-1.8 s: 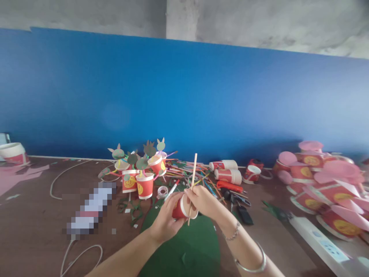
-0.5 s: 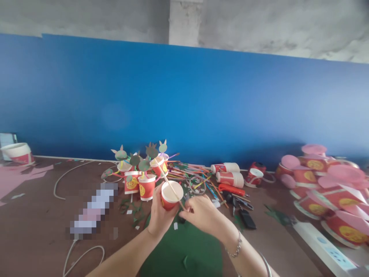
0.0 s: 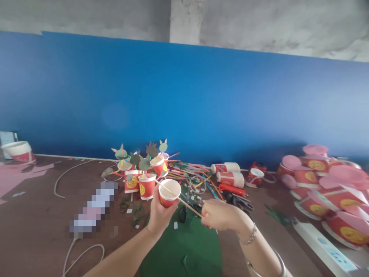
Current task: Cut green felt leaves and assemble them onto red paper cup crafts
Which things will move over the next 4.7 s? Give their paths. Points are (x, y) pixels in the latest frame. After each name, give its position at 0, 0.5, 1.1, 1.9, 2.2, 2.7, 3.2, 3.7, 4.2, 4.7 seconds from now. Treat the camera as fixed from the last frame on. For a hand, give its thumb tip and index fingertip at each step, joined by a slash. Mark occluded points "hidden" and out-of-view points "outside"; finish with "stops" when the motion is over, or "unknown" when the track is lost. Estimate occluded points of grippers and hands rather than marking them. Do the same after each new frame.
wooden stick: (180, 200) (190, 197) (197, 199) (206, 200) (209, 201) hidden hidden hidden hidden (210, 207)
right hand: (207, 219)/(212, 229) (190, 197)/(190, 204) (186, 195)/(184, 201) (184, 195)/(183, 207) (186, 194)/(186, 198) (183, 196)/(184, 206) (184, 195)/(185, 203) (183, 194)/(186, 202) (184, 196)/(183, 205) (189, 198)/(179, 193)

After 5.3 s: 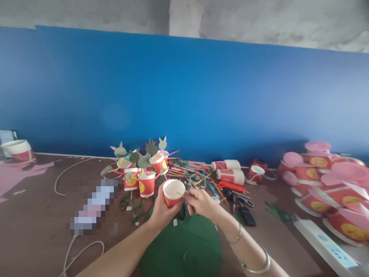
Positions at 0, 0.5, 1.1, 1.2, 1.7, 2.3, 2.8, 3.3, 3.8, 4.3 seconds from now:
wooden stick: (212, 201) (215, 198) (214, 203) (214, 206) (211, 202) (213, 209) (201, 203) (235, 188) (222, 194) (199, 210)
left hand: (181, 199)/(171, 182) (178, 195)/(170, 183) (179, 197)/(170, 182) (180, 199)/(172, 184) (178, 195)/(171, 184) (181, 200)/(173, 185) (181, 198)/(173, 188) (172, 192)/(170, 183) (173, 192)/(171, 184) (177, 199)/(174, 186)
right hand: (186, 196)/(186, 206) (190, 193)/(187, 199) (191, 196)/(182, 197) (189, 196)/(184, 199) (189, 195)/(181, 196) (187, 196)/(185, 203) (204, 209)/(205, 218) (230, 186)/(223, 188) (214, 193)/(210, 195) (177, 197)/(186, 205)

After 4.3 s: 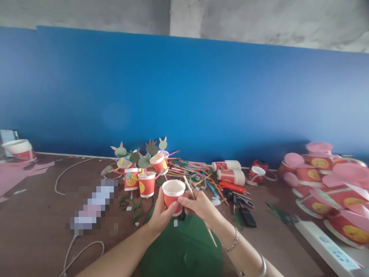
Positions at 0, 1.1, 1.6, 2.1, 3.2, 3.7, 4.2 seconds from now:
red paper cup: (174, 196) (175, 193) (170, 189) (171, 189) (175, 192) stops
wooden stick: (199, 210) (195, 191) (217, 231) (209, 232) (201, 234) stops
right hand: (177, 197)/(186, 205) (187, 193)/(183, 189) (220, 229)/(205, 227) (211, 230)/(200, 228) (193, 215)/(189, 220) (193, 211)/(189, 216) (192, 212)/(188, 216)

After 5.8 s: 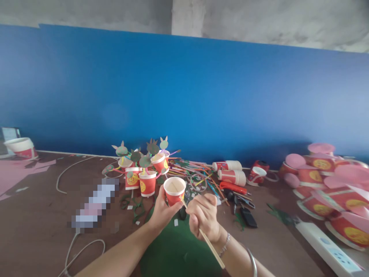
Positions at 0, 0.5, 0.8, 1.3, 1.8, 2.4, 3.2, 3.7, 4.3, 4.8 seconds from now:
wooden stick: (201, 231) (201, 230) (200, 231) (199, 229) (199, 226) (198, 230) (196, 230) (194, 232) (183, 225) (185, 224)
right hand: (193, 212)/(189, 217) (193, 212)/(189, 216) (193, 211)/(189, 215) (193, 210)/(188, 215) (193, 208)/(189, 214) (190, 212)/(187, 216) (187, 212)/(185, 216) (183, 212)/(182, 217) (176, 218)/(178, 222) (179, 220)/(180, 225)

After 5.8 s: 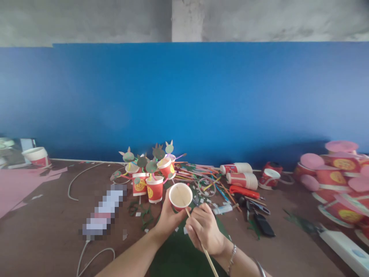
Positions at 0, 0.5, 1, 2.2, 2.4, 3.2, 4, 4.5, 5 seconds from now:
wooden stick: (198, 236) (197, 236) (198, 237) (228, 237) (216, 242) (237, 210) stops
black-handled scissors: (196, 217) (196, 217) (196, 217) (196, 217) (196, 217) (195, 213) (189, 210) (190, 213) (190, 213)
right hand: (189, 224)/(190, 231) (186, 222)/(187, 231) (187, 225)/(189, 236) (201, 239)/(210, 237) (226, 267)/(223, 265) (206, 213)/(196, 203) (202, 205)/(189, 198) (201, 207)/(188, 201) (200, 207)/(186, 200)

